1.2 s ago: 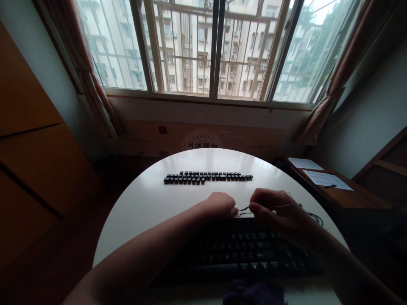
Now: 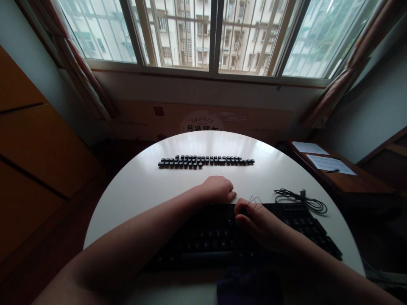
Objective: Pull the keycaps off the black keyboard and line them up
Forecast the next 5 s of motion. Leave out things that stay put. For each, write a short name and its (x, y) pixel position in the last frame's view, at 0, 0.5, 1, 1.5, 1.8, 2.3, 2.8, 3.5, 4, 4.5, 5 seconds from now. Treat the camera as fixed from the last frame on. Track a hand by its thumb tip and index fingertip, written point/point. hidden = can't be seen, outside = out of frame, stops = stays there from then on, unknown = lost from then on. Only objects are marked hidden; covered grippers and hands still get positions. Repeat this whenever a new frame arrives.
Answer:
wire keycap puller: (245, 210) (243, 216) (246, 215) (264, 190) (262, 191) (267, 188) (271, 188) (271, 190) stops
black keycap: hidden hidden (231, 222) (241, 192) (241, 186) (240, 183) (233, 168) (213, 148) (207, 157) (204, 163) (204, 164)
left hand: (237, 196)/(227, 198) (236, 195)/(227, 198) (236, 195)/(226, 198) (242, 182)/(238, 191) (246, 182)/(243, 190) (246, 181)/(246, 186) (235, 169)/(235, 172) (213, 153)/(213, 150) (207, 163)/(209, 160) (205, 168)/(206, 164) (204, 167)/(204, 164)
right hand: (234, 217)/(239, 221) (231, 225)/(237, 226) (237, 221)/(240, 222) (257, 187)/(255, 191) (254, 190)/(251, 189) (259, 187)/(257, 189) (261, 185)/(259, 186) (263, 187)/(259, 188) (260, 189)/(256, 191) stops

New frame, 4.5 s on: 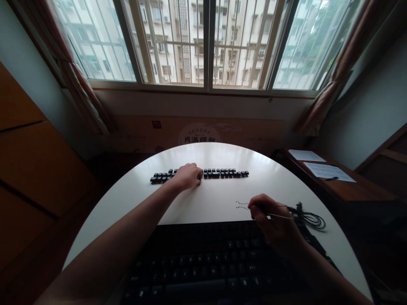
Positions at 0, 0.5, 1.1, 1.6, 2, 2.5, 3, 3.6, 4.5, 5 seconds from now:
wire keycap puller: (262, 212) (262, 211) (262, 212) (262, 211) (262, 211) (263, 212) (262, 212) (262, 212) (248, 223) (245, 233)
left hand: (199, 182)/(201, 179) (198, 182)/(199, 179) (198, 177)/(198, 177) (199, 182)/(199, 181) (198, 182)/(198, 179) (197, 175)/(197, 174) (198, 180)/(199, 178) (219, 164)/(212, 171) (239, 217)/(231, 220) (240, 218)/(230, 221)
right hand: (252, 209)/(248, 211) (253, 208)/(249, 211) (252, 209)/(250, 211) (252, 209)/(250, 211) (252, 209)/(249, 212) (252, 209)/(249, 212) (251, 209)/(249, 212) (251, 212)/(251, 218) (236, 224)/(237, 237) (234, 237)/(247, 248)

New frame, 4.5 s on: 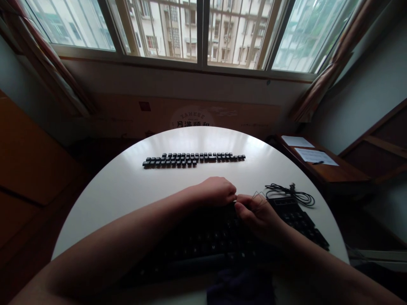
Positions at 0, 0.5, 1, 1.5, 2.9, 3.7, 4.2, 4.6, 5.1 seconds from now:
wire keycap puller: (247, 203) (244, 213) (248, 213) (267, 192) hidden hidden hidden (267, 186) (256, 207)
black keycap: hidden hidden (232, 219) (243, 186) (210, 177) (199, 164) stops
left hand: (235, 199)/(227, 202) (237, 199)/(227, 202) (237, 199)/(228, 202) (244, 176)/(239, 197) (198, 189)/(185, 199) (199, 195)/(185, 203) (199, 195)/(184, 203) (201, 194)/(184, 204) (203, 193)/(186, 203)
right hand: (235, 205)/(235, 217) (232, 217)/(246, 227) (245, 203)/(253, 219) (257, 186)/(257, 199) (210, 175)/(207, 175) (199, 166)/(196, 164) (199, 161)/(199, 160) (268, 169)/(248, 186) (244, 199)/(252, 212)

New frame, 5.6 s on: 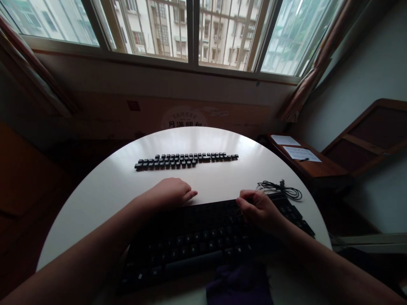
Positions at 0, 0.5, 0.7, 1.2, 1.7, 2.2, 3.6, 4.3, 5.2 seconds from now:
wire keycap puller: (246, 206) (247, 212) (251, 210) (254, 213) (254, 214) (230, 216) hidden hidden (255, 206)
black keycap: hidden (233, 220) (235, 219) (224, 202) (214, 201) (215, 200) (198, 165) stops
left hand: (198, 194)/(183, 205) (195, 195)/(183, 204) (195, 195)/(182, 204) (211, 197)/(197, 203) (217, 201)/(212, 210) (218, 206)/(220, 208) (209, 196)/(195, 210) (210, 196)/(195, 211) (211, 195)/(196, 207)
right hand: (234, 203)/(244, 215) (236, 210)/(247, 222) (241, 202)/(250, 216) (245, 209)/(242, 217) (249, 210)/(242, 216) (223, 209)/(211, 202) (198, 167)/(196, 163) (206, 154)/(202, 155) (250, 197)/(251, 208)

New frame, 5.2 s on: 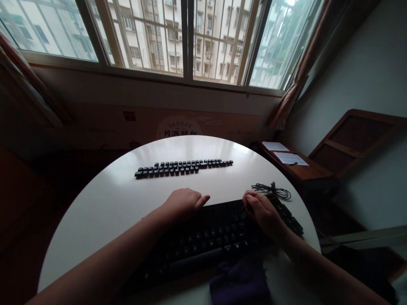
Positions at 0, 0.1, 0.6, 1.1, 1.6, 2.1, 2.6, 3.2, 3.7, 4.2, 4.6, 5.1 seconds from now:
wire keycap puller: (250, 205) (249, 205) (247, 213) (255, 205) (238, 221) hidden hidden hidden hidden hidden (255, 183) (257, 207)
black keycap: hidden hidden hidden (244, 216) (217, 201) (209, 194) (208, 188) (202, 170) stops
left hand: (210, 197)/(197, 210) (210, 197)/(197, 210) (210, 198)/(197, 211) (211, 198)/(197, 210) (219, 208)/(211, 211) (211, 195)/(209, 205) (210, 194)/(210, 201) (211, 205)/(199, 212) (211, 206)/(199, 212) (212, 207)/(200, 212) (212, 206)/(201, 212) (211, 204)/(200, 209)
right hand: (245, 197)/(247, 207) (245, 197)/(246, 208) (241, 207)/(243, 219) (251, 195)/(251, 206) (236, 225)/(231, 231) (225, 196)/(216, 197) (209, 191)/(207, 189) (203, 173)/(200, 170) (201, 172)/(200, 169) (201, 170)/(202, 169) (261, 165)/(242, 181) (253, 192)/(253, 207)

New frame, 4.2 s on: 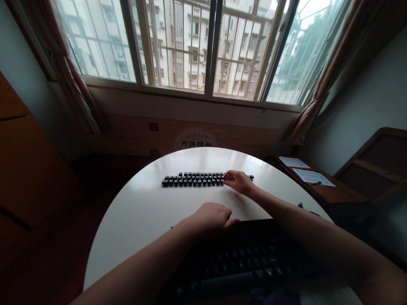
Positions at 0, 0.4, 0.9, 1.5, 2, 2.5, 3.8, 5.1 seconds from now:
wire keycap puller: hidden (289, 201) (290, 227) (285, 225) (286, 224) (288, 231) (268, 217) hidden
black keycap: hidden hidden hidden hidden hidden hidden (245, 211) (236, 193)
left hand: (241, 221)/(226, 225) (240, 220)/(227, 225) (239, 218)/(226, 222) (238, 218)/(226, 222) (238, 217)/(226, 222) (238, 217)/(226, 222) (242, 216)/(235, 214) (238, 218)/(225, 222)
right hand: (225, 181)/(225, 180) (297, 183)/(273, 197) (285, 210)/(285, 226) (279, 210)/(280, 225) (279, 210)/(281, 225) (280, 220)/(287, 238) (257, 207)/(255, 218) (238, 194)/(235, 192)

